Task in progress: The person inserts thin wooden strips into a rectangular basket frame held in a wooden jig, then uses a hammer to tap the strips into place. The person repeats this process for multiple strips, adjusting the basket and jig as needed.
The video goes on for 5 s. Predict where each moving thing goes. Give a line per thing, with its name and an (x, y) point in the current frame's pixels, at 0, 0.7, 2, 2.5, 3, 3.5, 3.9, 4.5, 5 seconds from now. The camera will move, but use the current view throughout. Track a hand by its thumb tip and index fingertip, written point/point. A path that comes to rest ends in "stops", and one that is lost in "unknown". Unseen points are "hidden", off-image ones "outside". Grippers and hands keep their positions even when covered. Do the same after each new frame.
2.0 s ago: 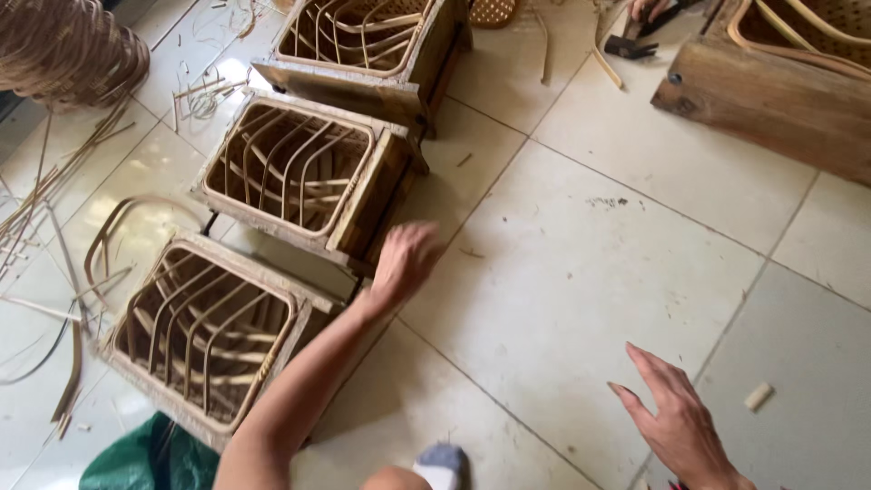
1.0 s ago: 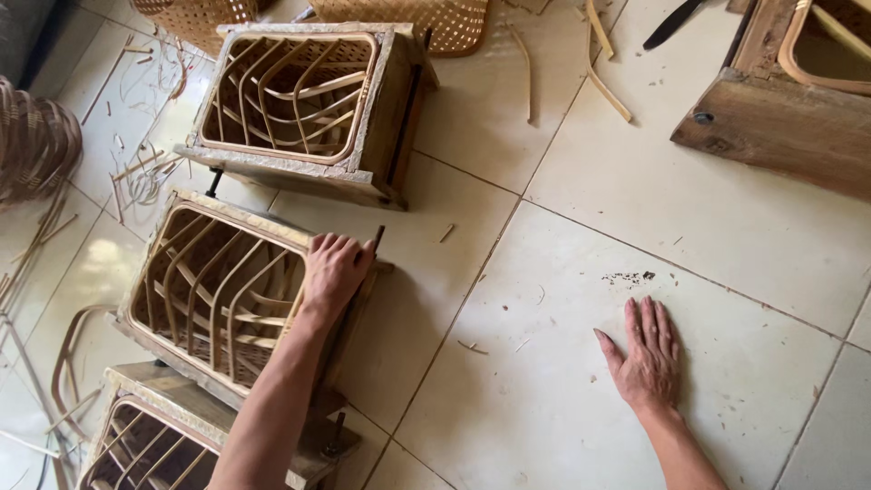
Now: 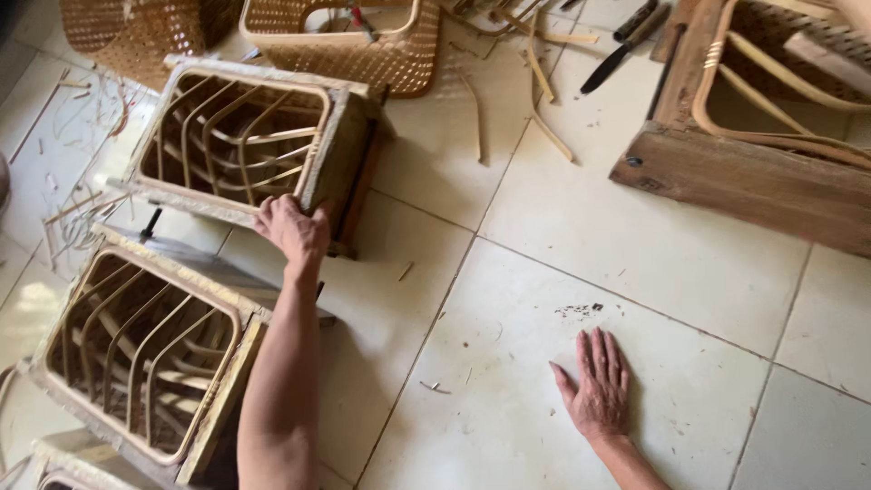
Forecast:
wooden jig with woven basket: (248, 150) (342, 206) outside outside outside outside outside outside outside
bunch of short bamboo strips: (229, 136) (229, 136) (229, 136) (229, 136) (607, 361) (600, 363) (586, 361) (565, 404) (585, 467)
left hand: (328, 204)/(303, 204) (417, 293)/(387, 282) outside outside/(456, 487) outside/(460, 454) outside/(476, 443) outside/(480, 444) outside/(490, 449) outside/(487, 443)
right hand: (555, 367)/(584, 332) (561, 363)/(585, 329) outside outside (553, 428)/(562, 381) (568, 392)/(588, 369) (569, 489)/(554, 477) outside outside

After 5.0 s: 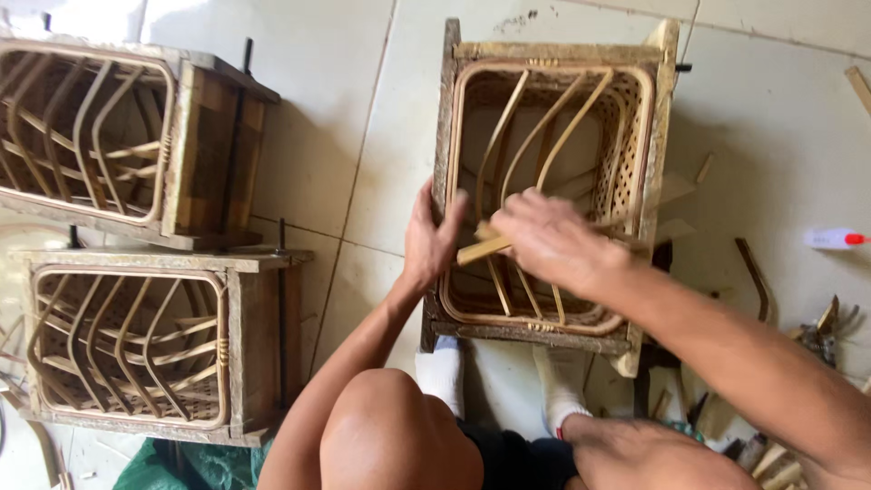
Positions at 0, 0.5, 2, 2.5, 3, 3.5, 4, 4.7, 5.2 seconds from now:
wooden jig with woven basket: (547, 197) (549, 184) (544, 175) (540, 175) (535, 204) (553, 189) (552, 203) (558, 192) (558, 189)
bunch of short bamboo strips: (524, 238) (519, 290) hidden hidden hidden hidden hidden hidden hidden
bunch of long bamboo strips: (533, 143) (533, 143) (611, 139) (550, 150) (599, 132) (500, 174) (795, 204) (774, 377) (774, 377)
left hand: (460, 200)/(431, 176) (435, 185)/(449, 193) (516, 55)/(515, 5) (463, 93)/(430, 37) (462, 116)/(436, 53) (452, 83)/(438, 79) (486, 122)/(438, 89) (486, 208)/(437, 160) (481, 201)/(435, 155)
right hand: (511, 239)/(499, 235) (505, 278)/(502, 270) (647, 46)/(619, 50) (550, 85)/(544, 106) (607, 87)/(579, 100) (488, 115)/(495, 116) (778, 133)/(727, 125) (797, 357)/(816, 355) (543, 144)/(564, 102)

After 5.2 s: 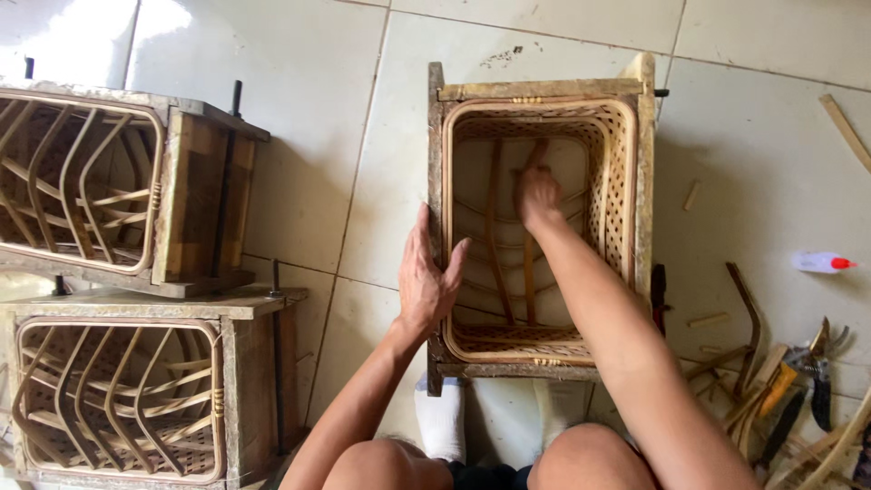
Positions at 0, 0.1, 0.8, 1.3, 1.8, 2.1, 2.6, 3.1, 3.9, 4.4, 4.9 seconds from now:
pair of curved bamboo strips: (524, 218) (519, 219) (535, 204) (369, 176) (400, 175) (403, 175) (401, 174) (398, 169) (400, 169) (396, 154) (398, 163)
bunch of bent bamboo strips: (504, 252) (504, 252) (504, 252) (527, 239) (517, 224) (516, 245) (512, 243) (506, 259) (501, 281) (513, 244) (472, 220)
left hand: (466, 244)/(420, 202) (462, 244)/(419, 202) (499, 282)/(460, 218) (439, 254)/(408, 245) (459, 258)/(426, 254) (447, 254)/(425, 253) (436, 252)/(422, 257) (434, 252)/(420, 258) (429, 250)/(419, 256) (428, 244)/(418, 254) (436, 247)/(419, 250)
right hand: (528, 178)/(546, 139) (520, 181)/(535, 163) (511, 174)/(506, 170) (476, 226)/(489, 211) (469, 218)/(481, 210) (477, 245)/(492, 228) (477, 230)/(486, 242) (468, 267)/(479, 251) (476, 286)/(485, 283) (495, 233)/(490, 239) (453, 194)/(441, 205)

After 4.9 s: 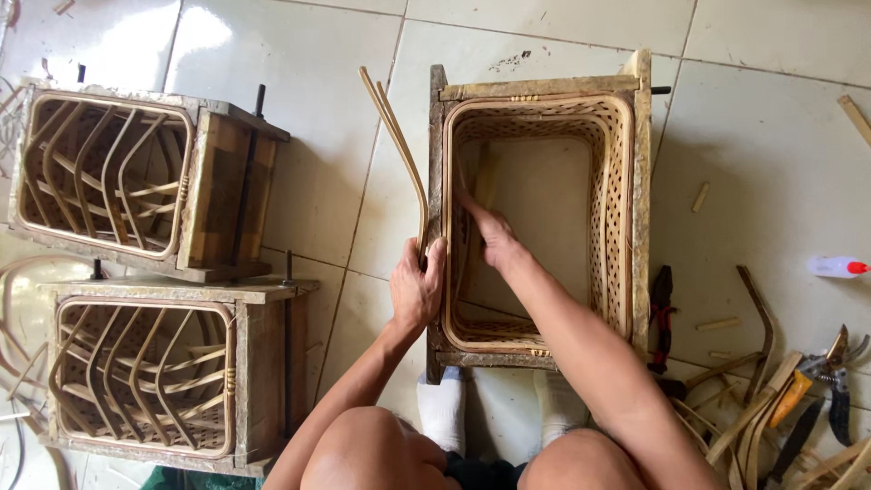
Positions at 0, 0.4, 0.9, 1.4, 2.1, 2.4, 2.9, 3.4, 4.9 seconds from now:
wooden jig with woven basket: (539, 222) (535, 226) (535, 231) (535, 231) (535, 231) (538, 222) (542, 217) (541, 211) (504, 195)
bunch of long bamboo strips: (755, 415) (755, 415) (755, 415) (755, 415) (755, 415) (755, 415) (760, 462) (749, 444) (749, 444)
pair of curved bamboo strips: (406, 161) (405, 153) (459, 161) (254, 116) hidden hidden hidden hidden hidden
bunch of bent bamboo strips: (479, 218) (542, 223) (483, 179) (263, 98) hidden hidden hidden hidden outside
left hand: (441, 242)/(427, 246) (439, 244)/(427, 240) (478, 316)/(432, 277) (322, 223)/(307, 225) unknown
right hand: (462, 193)/(451, 205) (520, 193)/(525, 222) (442, 168)/(426, 162) (420, 218)/(448, 105) (634, 409)/(665, 380) (672, 429)/(689, 413) (715, 464)/(723, 459) outside (598, 384)/(604, 388)

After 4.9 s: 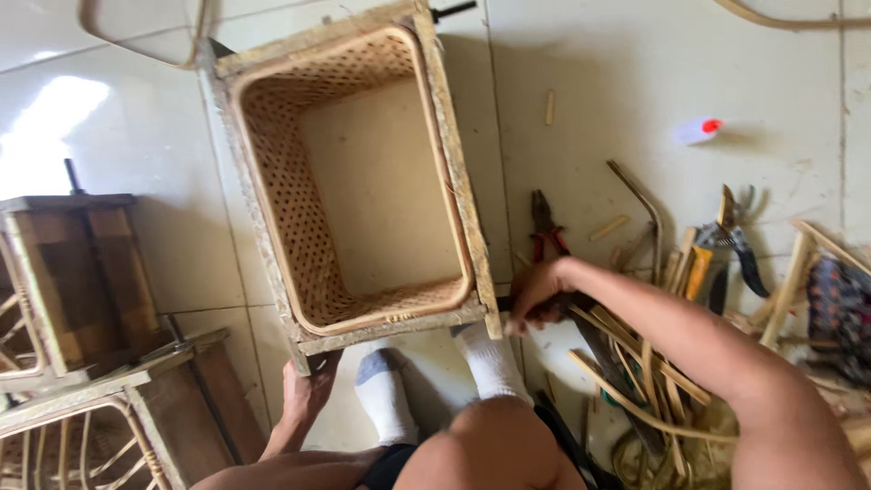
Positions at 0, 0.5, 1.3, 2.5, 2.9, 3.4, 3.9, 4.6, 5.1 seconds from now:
wooden jig with woven basket: (357, 180) (369, 180) (381, 195) (355, 205) (362, 212) (366, 207) (376, 201) (370, 208) (369, 212)
dark metal socket wrench: (514, 305) (512, 297) (536, 311) (472, 22) (454, 39) (451, 29) (458, 27) (461, 38) (460, 35)
left hand: (339, 344)/(332, 335) (332, 340)/(327, 341) (320, 359)/(319, 351) (241, 58)/(255, 79) (233, 66)/(251, 84) (236, 63)/(252, 85) stops
right hand: (511, 326)/(522, 327) (496, 313)/(502, 299) (527, 322)/(516, 306) (443, 49)/(455, 55) (442, 32)/(464, 50) (451, 15)/(459, 37) (454, 25)/(471, 37) (479, 55)/(453, 31) (468, 37)/(461, 40)

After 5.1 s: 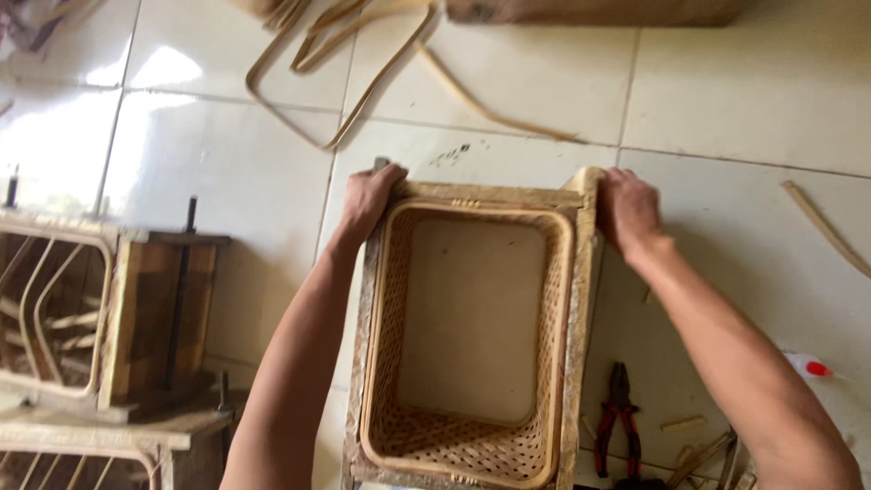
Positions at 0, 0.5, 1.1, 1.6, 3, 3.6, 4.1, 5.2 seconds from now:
wooden jig with woven basket: (470, 340) (467, 337) (465, 339) (467, 333) (465, 332) (462, 324) (471, 302) (473, 298)
dark metal socket wrench: (610, 197) (657, 300) (638, 367) stops
left hand: (399, 170)/(396, 188) (404, 173)/(399, 187) (402, 172)/(403, 182) (402, 171)/(406, 181) (403, 168)/(414, 177) (412, 163)/(415, 177) (384, 427)/(377, 397) (386, 448)/(382, 433)
right hand: (614, 198)/(604, 194) (689, 309)/(666, 291) (621, 190)/(601, 184) (624, 182)/(604, 173) (613, 179)/(596, 177) (649, 236)/(635, 226) (584, 478)/(591, 480) (602, 474)/(587, 458)

